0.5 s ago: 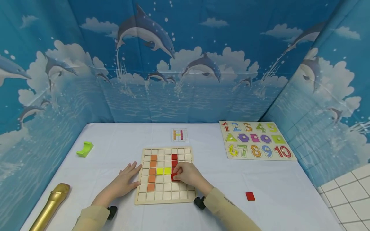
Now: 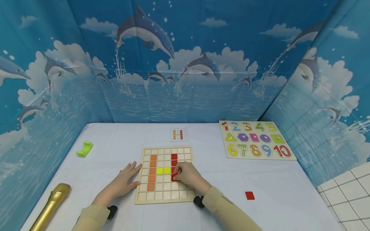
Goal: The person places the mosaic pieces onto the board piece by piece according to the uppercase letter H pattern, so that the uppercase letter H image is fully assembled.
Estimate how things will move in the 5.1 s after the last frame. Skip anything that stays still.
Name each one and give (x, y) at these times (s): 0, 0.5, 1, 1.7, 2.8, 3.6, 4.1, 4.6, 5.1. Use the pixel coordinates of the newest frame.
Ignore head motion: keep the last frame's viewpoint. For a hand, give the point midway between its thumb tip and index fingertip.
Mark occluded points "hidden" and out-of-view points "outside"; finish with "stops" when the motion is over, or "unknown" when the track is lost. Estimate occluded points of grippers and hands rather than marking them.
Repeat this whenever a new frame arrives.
red square mosaic tile: (250, 196) (250, 196) (250, 196) (250, 196) (250, 195) (250, 194) (253, 194) (240, 183) (201, 173)
right hand: (179, 177) (181, 178) (194, 176) (246, 187) (252, 193) (253, 196) (255, 197) (243, 184) (206, 174)

